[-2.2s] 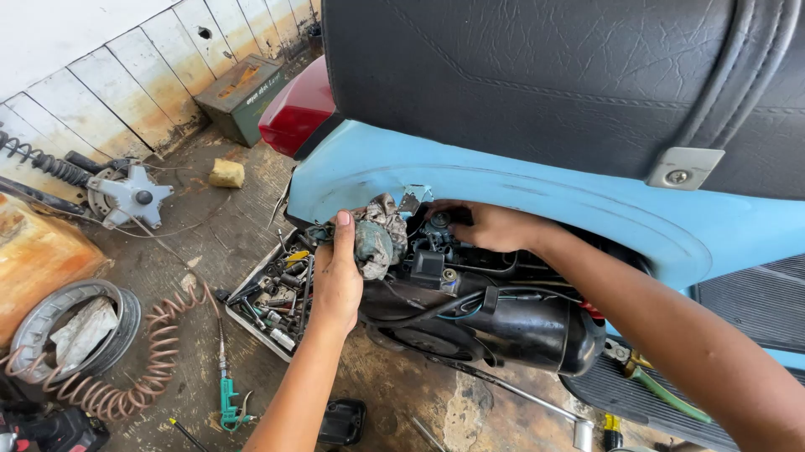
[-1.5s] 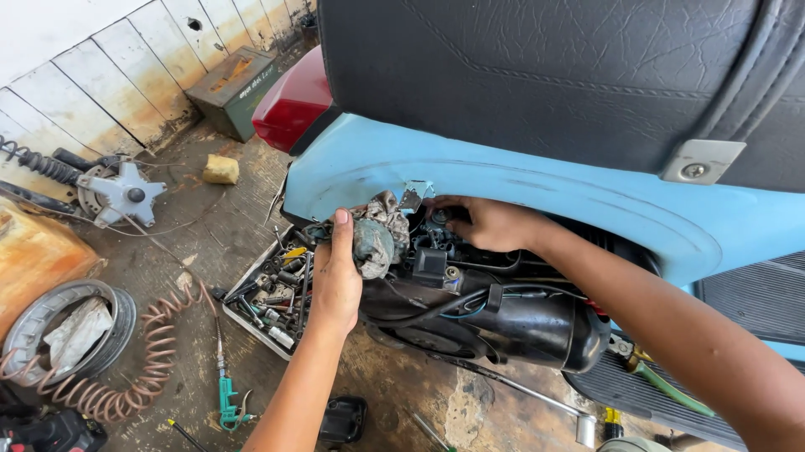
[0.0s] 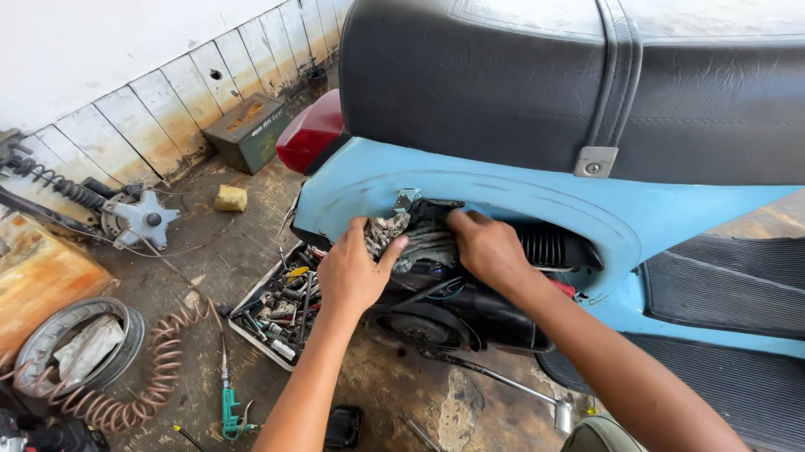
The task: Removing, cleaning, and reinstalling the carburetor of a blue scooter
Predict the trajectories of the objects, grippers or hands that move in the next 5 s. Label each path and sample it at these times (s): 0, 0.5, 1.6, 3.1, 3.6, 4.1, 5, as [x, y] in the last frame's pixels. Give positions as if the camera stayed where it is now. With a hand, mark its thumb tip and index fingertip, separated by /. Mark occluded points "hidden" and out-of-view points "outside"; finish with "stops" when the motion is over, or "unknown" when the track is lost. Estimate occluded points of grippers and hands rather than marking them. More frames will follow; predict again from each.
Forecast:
dirty grey rag: [413, 235] [401, 236] [404, 247] [388, 374] outside outside hidden
left hand: [402, 238]/[363, 220] [401, 226]/[366, 216] [404, 235]/[384, 218] [380, 337]/[380, 362] [357, 413]/[337, 426] [356, 432]/[353, 432] outside
right hand: [462, 228]/[452, 217] [436, 242]/[431, 213] [440, 231]/[423, 230] [375, 419]/[393, 402] outside/[403, 444] [373, 423]/[368, 407] outside

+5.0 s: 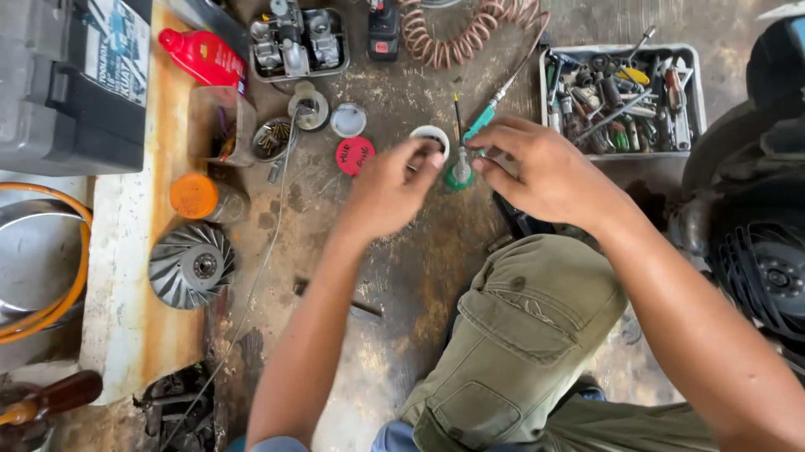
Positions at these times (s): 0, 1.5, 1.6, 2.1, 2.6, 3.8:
left hand: [441, 160]/[442, 148] outside outside outside outside outside
right hand: [484, 166]/[472, 151] outside outside outside [680, 440]/[682, 434] outside

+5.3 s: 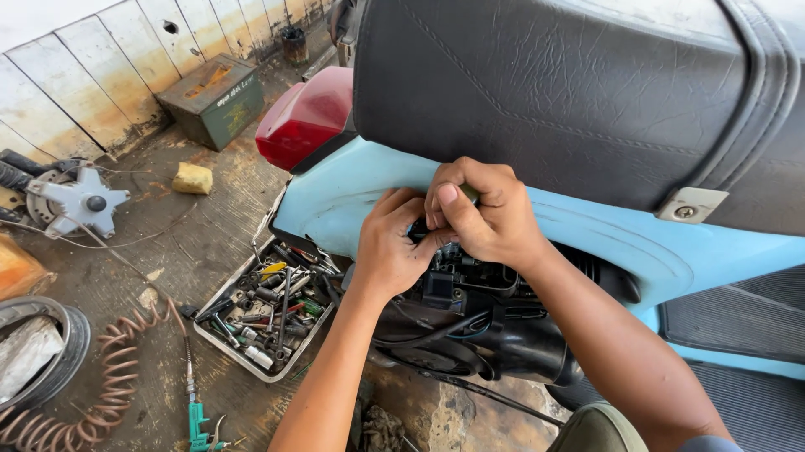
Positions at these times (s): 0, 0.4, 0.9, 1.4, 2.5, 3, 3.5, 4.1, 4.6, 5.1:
yellow and black screwdriver: [463, 197] [461, 195] [457, 203] [434, 205] [434, 182] [436, 202] [428, 179] [443, 198] [417, 241] [432, 229]
left hand: [464, 227]/[437, 225] [463, 224]/[436, 225] [459, 222]/[430, 234] [435, 221]/[427, 235] [433, 204]/[437, 216] [440, 216]/[426, 238] [430, 210]/[429, 223] [436, 212]/[438, 223] [452, 225]/[435, 230] [410, 214]/[420, 245]
right hand: [439, 187]/[431, 216] [441, 183]/[433, 213] [439, 177]/[427, 202] [436, 174]/[422, 195] [432, 171]/[407, 181] [419, 191]/[399, 192] [416, 176]/[396, 186] [433, 166]/[410, 173] [418, 185]/[388, 191] [426, 177]/[402, 192]

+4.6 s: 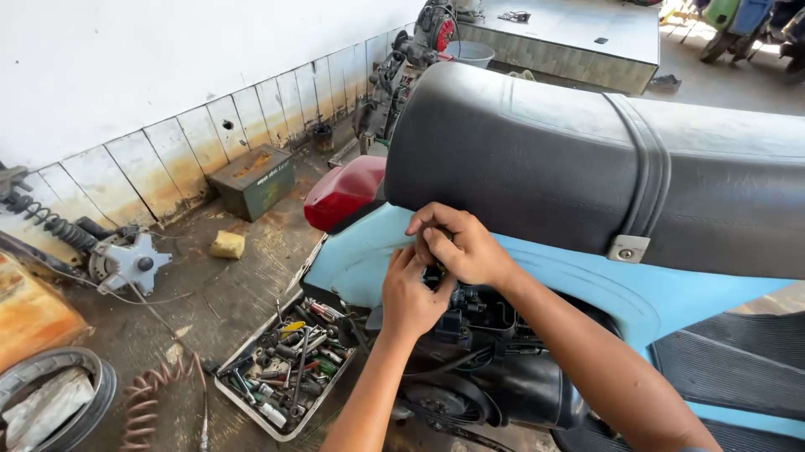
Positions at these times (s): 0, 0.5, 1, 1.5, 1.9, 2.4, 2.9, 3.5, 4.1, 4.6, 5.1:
dirty grey rag: outside outside outside outside outside outside outside outside [424, 404] [472, 391] [445, 303]
yellow and black screwdriver: [436, 244] [444, 243] [451, 231] [446, 227] [464, 263] [514, 435] outside outside stops
left hand: [456, 264]/[443, 268] [424, 260]/[431, 286] [436, 262]/[448, 278] [427, 260]/[437, 270] [435, 257]/[442, 281] [372, 329]/[382, 351] [341, 416]/[331, 437] [358, 406]/[346, 441] [415, 393]/[426, 417] [459, 379]/[464, 382] [438, 299]/[430, 288]
right hand: [432, 231]/[411, 235] [437, 227]/[420, 237] [445, 217]/[429, 229] [443, 211]/[427, 224] [454, 233]/[439, 243] [484, 390]/[463, 403] outside outside [435, 446]/[428, 402] [518, 395]/[504, 376] [467, 289]/[464, 288]

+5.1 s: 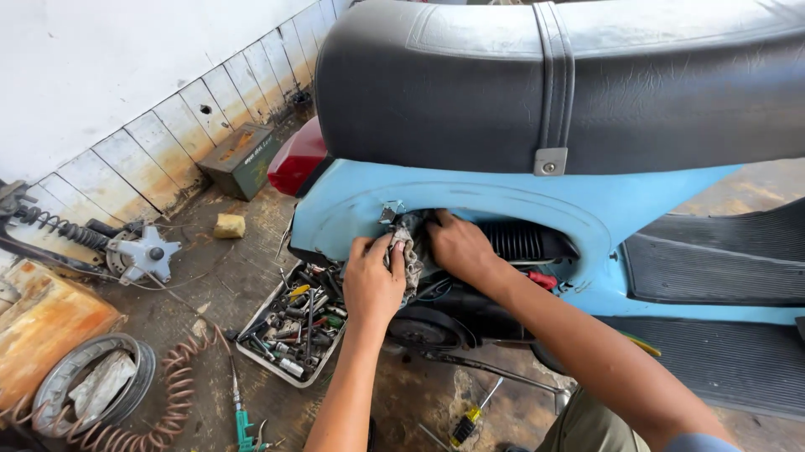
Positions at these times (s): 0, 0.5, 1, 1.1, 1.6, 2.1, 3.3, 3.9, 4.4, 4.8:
dirty grey rag: [407, 249] [403, 256] [403, 254] [403, 252] [395, 254] [397, 311] [415, 326] [408, 326] [409, 322] [415, 325]
left hand: [398, 246]/[391, 237] [390, 235]/[385, 239] [389, 234]/[381, 237] [391, 234]/[382, 236] [387, 233]/[385, 235] [404, 317]/[393, 286] [392, 330]/[415, 312] [405, 335]/[412, 312] [397, 334]/[409, 316] [398, 336]/[409, 320]
right hand: [434, 233]/[432, 232] [427, 247]/[429, 240] [427, 241]/[428, 233] [435, 233]/[431, 228] [432, 231]/[440, 234] [408, 365]/[401, 331] [416, 381]/[419, 337] [417, 379]/[417, 335] [417, 376]/[414, 341] [421, 379]/[419, 344]

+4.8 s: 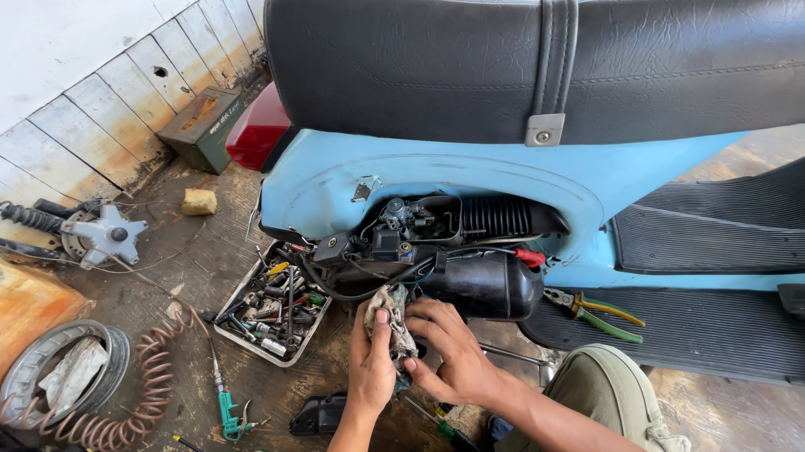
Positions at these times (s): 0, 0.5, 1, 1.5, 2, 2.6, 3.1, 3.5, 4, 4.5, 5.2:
dirty grey rag: [392, 324] [406, 336] [433, 331] [461, 337] [466, 335] [468, 324] [466, 290] [437, 300] [430, 303] [425, 302] [421, 303]
left hand: [381, 317]/[393, 298] [392, 321]/[412, 319] [423, 316]/[437, 308] [458, 319]/[462, 330] [465, 320]/[468, 318] [471, 313]/[468, 308] [473, 290]/[465, 277] [440, 293]/[432, 283] [432, 298]/[424, 286] [428, 295]/[421, 284] [421, 295]/[417, 282]
right hand: [407, 363]/[403, 326] [496, 280]/[487, 265] [518, 267]/[520, 253] [599, 266]/[583, 249] [554, 285]/[543, 245] [546, 284]/[538, 247] [541, 259]/[544, 250] [540, 255]/[544, 251] [537, 253]/[542, 249] [539, 256]/[543, 253] [552, 263]/[547, 259]

